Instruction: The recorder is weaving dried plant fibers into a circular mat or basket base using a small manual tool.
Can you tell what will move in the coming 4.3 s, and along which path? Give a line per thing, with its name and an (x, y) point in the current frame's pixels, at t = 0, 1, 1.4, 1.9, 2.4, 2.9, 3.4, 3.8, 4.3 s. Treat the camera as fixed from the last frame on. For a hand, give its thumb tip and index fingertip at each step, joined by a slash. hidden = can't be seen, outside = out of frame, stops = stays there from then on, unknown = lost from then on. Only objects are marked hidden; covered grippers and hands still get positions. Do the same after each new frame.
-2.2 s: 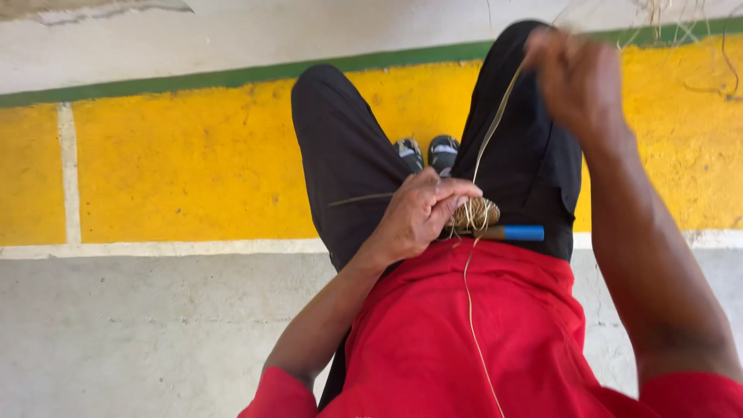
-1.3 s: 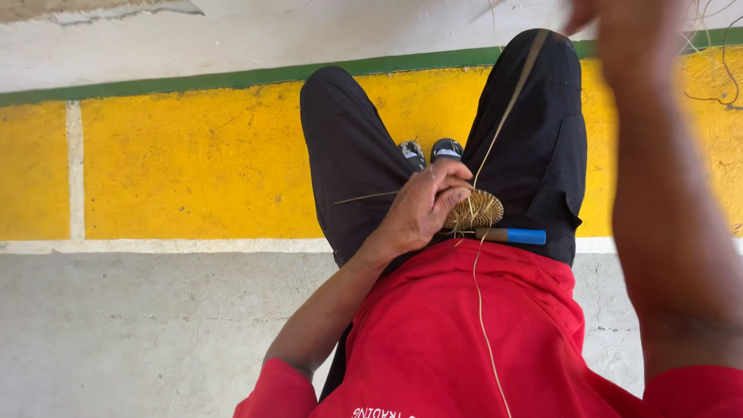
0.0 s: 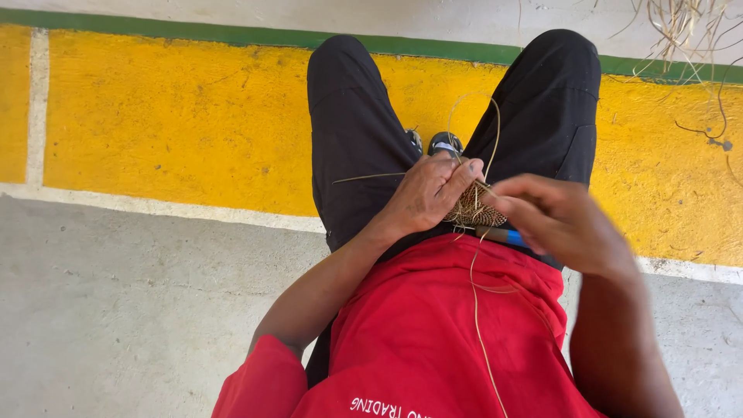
round woven fiber mat: (476, 207) (475, 203) (477, 214) (483, 236) (489, 227) (492, 221) (490, 215) stops
long dried fiber strand: (497, 116) (560, 29) (548, 153) (507, 313) (503, 191) (519, 179) (527, 226) (524, 128) (516, 121)
left hand: (475, 165)/(471, 186) (481, 191)/(486, 174) (479, 208)/(500, 182) (474, 240)/(478, 223) (474, 223)/(477, 212) (486, 211)/(489, 204) (484, 203)/(500, 197) (483, 201)/(500, 195) (482, 197)/(495, 192)
right hand: (510, 204)/(495, 203) (492, 192)/(496, 188) (505, 203)/(503, 193) (488, 237)/(481, 227) (516, 179)/(513, 170) (509, 181)/(507, 205) (497, 163)/(502, 172) (513, 148)/(503, 159) (513, 121)/(504, 126)

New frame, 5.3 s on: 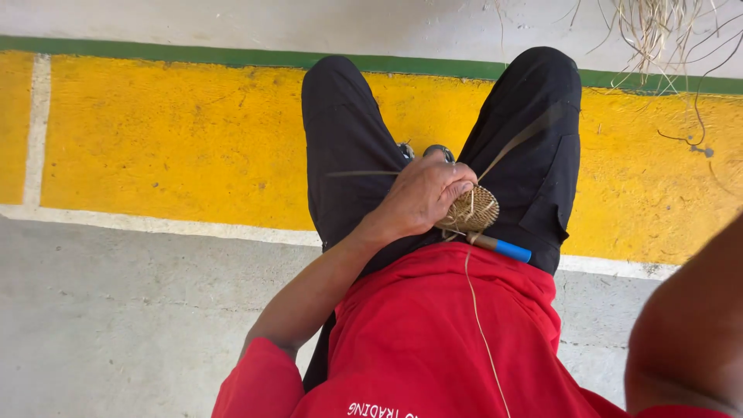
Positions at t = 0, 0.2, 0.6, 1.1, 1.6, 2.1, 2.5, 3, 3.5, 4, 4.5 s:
blue-handled weaving tool: (497, 246) (497, 246) (497, 246) (497, 246) (497, 246) (520, 228) (500, 239) (504, 249) (502, 257) (508, 248) (513, 248)
long dried fiber strand: (511, 145) (539, 54) (484, 135) (474, 154) (459, 119) (517, 74) (524, 81) (537, 96) (517, 148) (543, 149) (543, 133)
left hand: (471, 185)/(474, 181) (470, 188)/(468, 185) (469, 177)/(465, 183) (474, 198)/(465, 189) (464, 180)/(458, 181) (468, 199)/(450, 186) (470, 207)/(452, 198) (472, 216)/(456, 207) (473, 227)/(459, 217) (481, 228)/(463, 210) (478, 219)/(464, 205)
right hand: (697, 94)/(641, 99) (562, 172)/(549, 163) (482, 205)/(474, 207) (494, 197)/(489, 193) (487, 204)/(488, 205) (514, 245)/(513, 216) (491, 247)/(491, 217) (493, 256)/(491, 227) (485, 259)/(486, 231) (498, 255)/(494, 219) (500, 254)/(491, 217)

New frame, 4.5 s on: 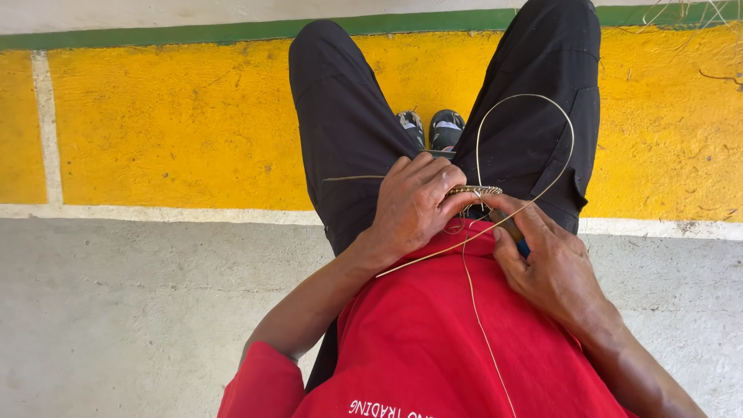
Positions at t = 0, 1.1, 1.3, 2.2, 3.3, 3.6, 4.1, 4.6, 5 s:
blue-handled weaving tool: (511, 231) (511, 220) (510, 221) (509, 222) (506, 226) (506, 223) (503, 227) (502, 227) (499, 220)
long dried fiber strand: (546, 99) (564, 61) (556, 82) (569, 83) (578, 87) (580, 83) (592, 96) (591, 81) (584, 88)
left hand: (477, 199)/(460, 184) (463, 194)/(464, 179) (464, 195)/(465, 180) (466, 201)/(467, 190) (466, 199)/(467, 185) (469, 208)/(472, 193) (470, 204)/(473, 186) stops
right hand: (501, 236)/(491, 196) (494, 221)/(487, 190) (488, 221)/(482, 189) (485, 223)/(479, 188) (486, 228)/(480, 192) (485, 226)/(483, 196) (487, 229)/(485, 194) (487, 225)/(481, 189) (487, 222)/(481, 187)

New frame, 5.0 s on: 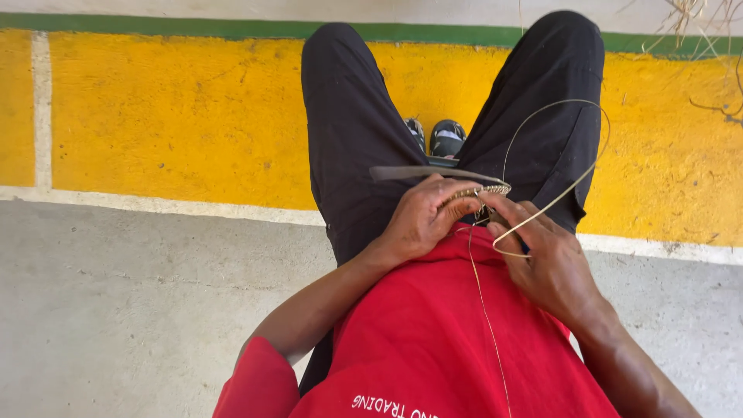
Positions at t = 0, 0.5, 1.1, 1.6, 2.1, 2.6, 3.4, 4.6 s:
round woven fiber mat: (477, 192) (474, 198) (465, 198) (465, 203) (466, 202) (467, 204) (468, 196) (415, 157)
blue-handled weaving tool: (506, 226) (486, 238) (501, 240) (509, 231) (513, 243) (515, 230) (514, 239) (525, 242)
long dried fiber strand: (592, 103) (591, 103) (554, 115) (560, 122) (565, 126) (559, 116) (570, 117) (516, 49)
left hand: (477, 208)/(481, 189) (475, 210)/(479, 188) (473, 210)/(475, 189) (472, 217)/(476, 195) (469, 214)/(475, 195) (471, 218)/(477, 194) (469, 212)/(475, 188) (389, 141)/(402, 136)
right hand: (491, 229)/(487, 195) (491, 233)/(488, 201) (488, 234)/(485, 202) (481, 236)/(479, 206) (483, 241)/(478, 206) (482, 231)/(476, 205) (484, 234)/(479, 199) (500, 246)/(506, 226)

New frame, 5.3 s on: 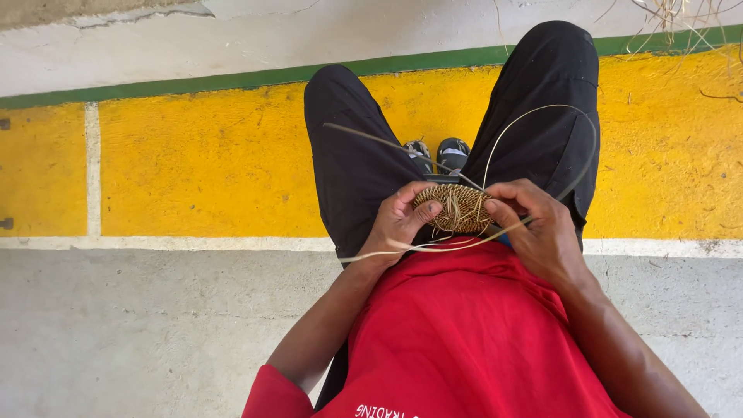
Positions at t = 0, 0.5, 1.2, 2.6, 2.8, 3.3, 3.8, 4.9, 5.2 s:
round woven fiber mat: (453, 209) (440, 227) (441, 224) (466, 210) (463, 211) (440, 191) (454, 203) (459, 207) (453, 215)
blue-handled weaving tool: (498, 235) (498, 235) (498, 235) (498, 235) (498, 235) (481, 258) (484, 246) (498, 241) (498, 241)
long dried fiber strand: (575, 108) (529, 212) (509, 173) (526, 133) (538, 164) (450, 101) (499, 127) (515, 149) (482, 127)
left hand: (436, 203)/(442, 188) (422, 241)/(419, 228) (445, 235)/(422, 227) (463, 200)/(468, 194) (452, 199)/(474, 187) (429, 159)/(442, 154) (453, 179)/(467, 175) (460, 182)/(470, 179) (445, 196)/(458, 191)
right hand: (491, 205)/(489, 193) (469, 247)/(471, 232) (471, 245)/(465, 232) (498, 175)/(494, 187) (495, 190)/(494, 174) (510, 264)/(521, 252) (499, 258)/(507, 238) (481, 160)/(485, 165) (475, 155)/(477, 181)

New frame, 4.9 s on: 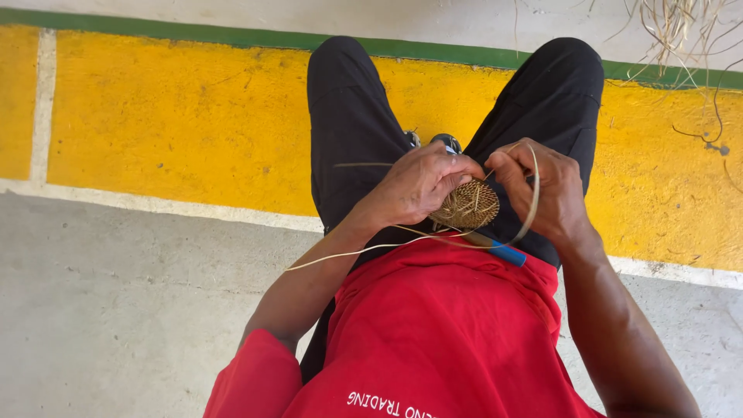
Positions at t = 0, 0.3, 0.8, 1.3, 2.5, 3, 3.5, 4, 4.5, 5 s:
round woven fiber mat: (464, 203) (457, 210) (442, 202) (442, 197) (440, 200) (438, 204) (453, 216) (454, 214) (453, 218) (453, 223)
long dried fiber strand: (531, 151) (497, 125) (565, 101) (512, 106) (563, 37) (567, 66) (569, 194) (463, 258) (494, 199) (491, 232)
left hand: (469, 178)/(479, 177) (452, 189)/(465, 186) (444, 176)/(455, 177) (446, 172)/(458, 172) (443, 178)/(457, 169) (442, 184)/(458, 171) (440, 204)/(463, 191) (442, 202)/(461, 192) (445, 199)/(449, 191) (443, 214)/(442, 205)
right hand: (495, 157)/(497, 163) (486, 153)/(483, 179) (695, 18)/(671, 31) (639, 117)/(666, 96) (465, 187)/(468, 180) (456, 193)/(460, 184) (476, 195)/(467, 187) (468, 161)/(462, 158) (471, 214)/(468, 210) (467, 221)/(470, 217)

